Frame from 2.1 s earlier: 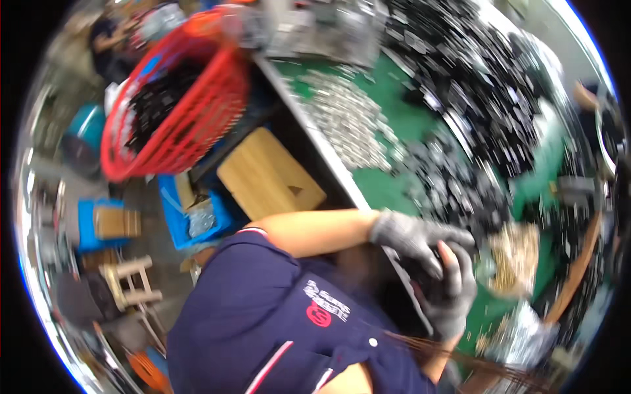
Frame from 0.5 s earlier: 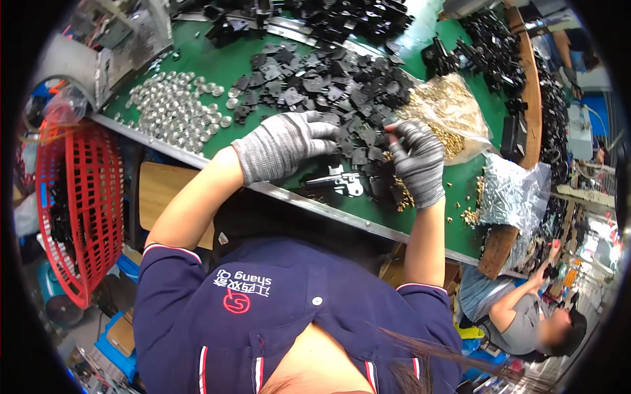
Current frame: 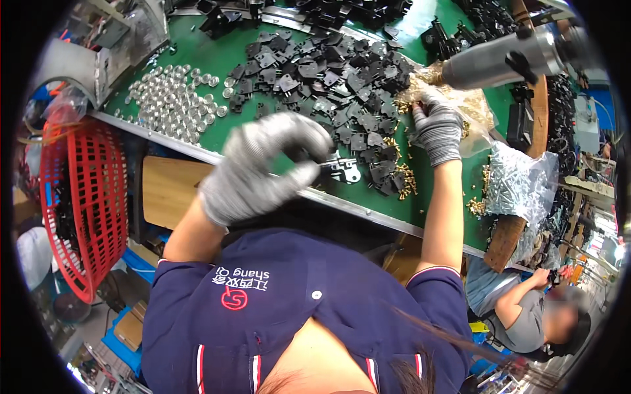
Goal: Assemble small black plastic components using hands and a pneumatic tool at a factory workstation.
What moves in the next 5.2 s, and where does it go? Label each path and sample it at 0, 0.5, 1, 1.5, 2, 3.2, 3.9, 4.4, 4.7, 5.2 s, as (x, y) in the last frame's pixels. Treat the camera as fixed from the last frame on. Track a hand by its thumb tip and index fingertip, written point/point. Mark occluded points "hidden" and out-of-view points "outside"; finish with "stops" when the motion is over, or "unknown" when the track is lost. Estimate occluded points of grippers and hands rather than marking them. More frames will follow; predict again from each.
silver pneumatic screwdriver: (508, 57) (508, 57) (508, 57) (508, 57) (508, 57) (473, 136) (508, 141) outside stops
black bracket housing: (337, 169) (339, 173) (339, 178) (339, 180) (344, 180) (344, 181) (344, 179) (467, 77) (491, 57) hidden
black bracket housing: hidden hidden hidden hidden hidden hidden hidden hidden (343, 3) (342, 148)
small black plastic plate: (314, 153) (332, 163) (347, 171) (345, 172) (350, 178) (348, 181) (347, 181) hidden hidden hidden
left hand: (308, 169)/(316, 157) (337, 175)/(343, 164) (336, 180)/(342, 168) (337, 177)/(340, 166) (339, 177)/(344, 171) (342, 177)/(343, 172) (339, 176)/(346, 168) (337, 20)/outside (344, 28)/(350, 1) (327, 164)/(341, 138)
right hand: (410, 105)/(415, 101) (410, 124)/(410, 119) (365, 164)/(362, 162) (353, 167)/(352, 168) (448, 139)/(490, 104) (374, 146)/(414, 91) (390, 164)/(419, 70) (464, 86)/(482, 72) (483, 66)/(496, 57) (331, 165)/(340, 108)

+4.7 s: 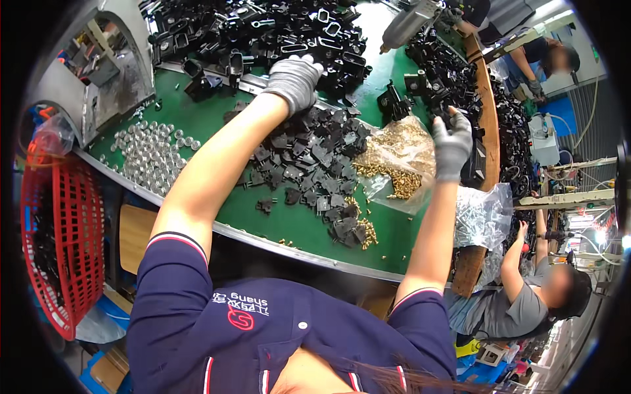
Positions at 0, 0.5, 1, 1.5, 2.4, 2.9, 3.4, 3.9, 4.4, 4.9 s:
black bracket housing: (311, 71) (310, 211) (313, 210) (308, 203) (300, 216) (300, 230) (300, 230) (300, 230) (300, 230) (304, 226)
small black plastic plate: hidden hidden hidden hidden hidden (338, 162) (340, 167) (324, 197) (314, 220) hidden
left hand: (310, 94)/(317, 68) (298, 225)/(309, 203) (302, 228)/(313, 201) (312, 228)/(309, 188) (288, 228)/(295, 208) (273, 199)/(274, 180) (303, 211)/(308, 193) (315, 208)/(316, 195) (300, 230)/(303, 217) (299, 221)/(306, 212)
right hand: (433, 119)/(446, 108) (301, 225)/(307, 175) (316, 212)/(309, 181) (324, 192)/(324, 174) (347, 173)/(348, 159) (337, 169)/(343, 159) (347, 167)/(346, 160) (323, 209)/(331, 185) (311, 230)/(316, 219) (339, 200)/(338, 201)

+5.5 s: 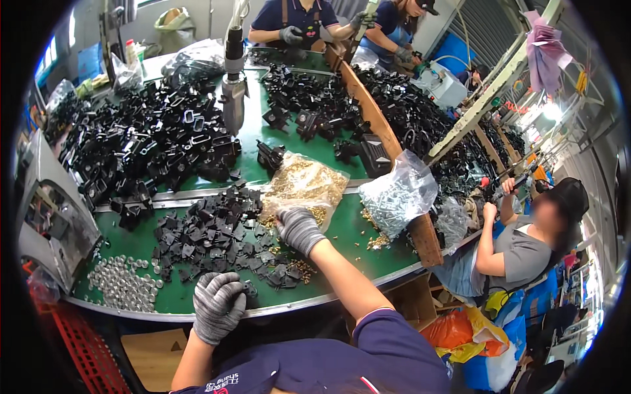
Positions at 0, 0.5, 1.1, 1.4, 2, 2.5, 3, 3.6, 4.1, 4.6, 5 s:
silver pneumatic screwdriver: (234, 94) (234, 94) (234, 94) (234, 94) (234, 94) (234, 94) (335, 168) (341, 176) (331, 180) stops
right hand: (273, 220)/(279, 220) (278, 228)/(277, 228) (260, 301)/(258, 287) (260, 288)/(259, 281) (245, 287)/(243, 283) (245, 213)/(271, 165) (240, 235)/(248, 193) (237, 251)/(236, 208) (236, 251)/(236, 212) (246, 245)/(247, 207) (244, 248)/(240, 210)

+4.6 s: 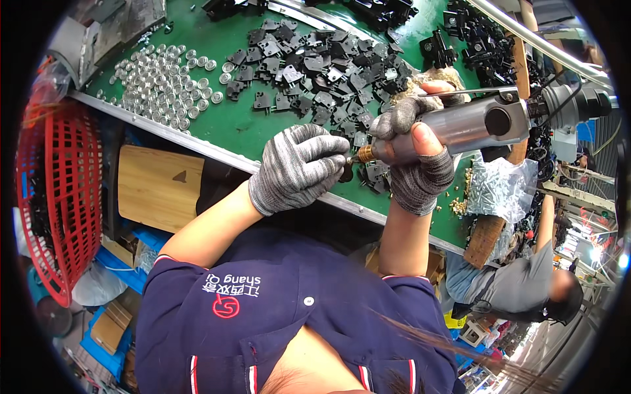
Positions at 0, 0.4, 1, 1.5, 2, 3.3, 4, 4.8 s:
silver pneumatic screwdriver: (478, 124) (477, 123) (472, 126) (457, 130) (478, 124) (458, 116) (472, 114) hidden
left hand: (339, 169)/(341, 161) (338, 169)/(340, 163) (337, 169)/(342, 162) (333, 165)/(336, 159) (332, 166)/(337, 160) (333, 166)/(334, 164) (330, 169)/(330, 165) (323, 130)/(322, 121)
right hand: (410, 126)/(428, 83) (417, 130)/(426, 81) (413, 139)/(416, 81) (391, 141)/(401, 89) (413, 126)/(424, 72) (374, 139)/(387, 82) (400, 130)/(412, 62) (324, 158)/(316, 146)

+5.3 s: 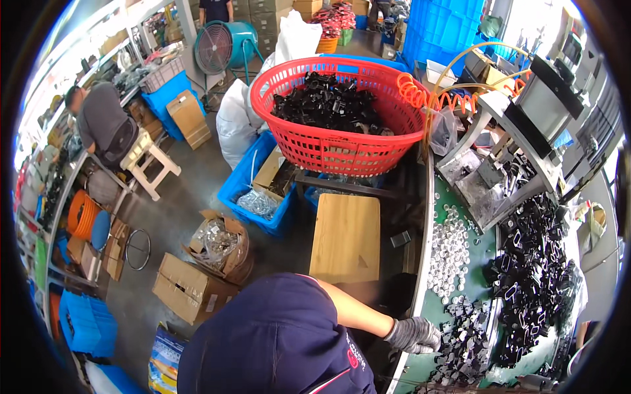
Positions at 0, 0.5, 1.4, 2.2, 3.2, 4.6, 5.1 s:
left hand: (431, 353)/(431, 350) (435, 347)/(434, 345) (420, 345)/(428, 347) (423, 349)/(428, 351) (427, 364)/(425, 357) (409, 356)/(433, 360) (410, 361)/(428, 359)
right hand: outside outside (490, 382)/(505, 382) (488, 365)/(514, 357) (482, 365)/(507, 354) (435, 369)/(455, 366) (436, 373)/(455, 364)

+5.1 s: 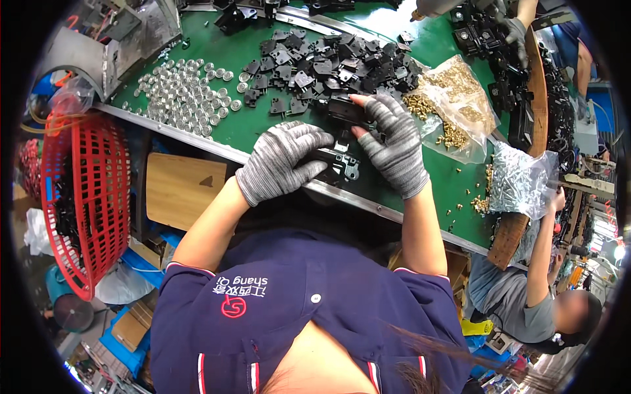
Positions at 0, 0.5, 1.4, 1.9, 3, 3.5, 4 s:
black bracket housing: (330, 164) (327, 171) (327, 171) (341, 179) (346, 178) stops
black bracket housing: (343, 110) (362, 89) (337, 134) (338, 133) (352, 135) (351, 141) (355, 146)
small black plastic plate: hidden hidden hidden (401, 121) (357, 127) (357, 126) (360, 131)
left hand: (322, 166)/(328, 139) (332, 113)/(331, 64) (323, 139)/(334, 114) (328, 184)/(345, 168) (348, 132)/(354, 121) stops
right hand: (360, 129)/(355, 100) (384, 99)/(373, 87) (365, 144)/(363, 119) (399, 133)/(399, 112) (418, 117)/(421, 111) (423, 113)/(427, 112) (366, 128)/(368, 128)

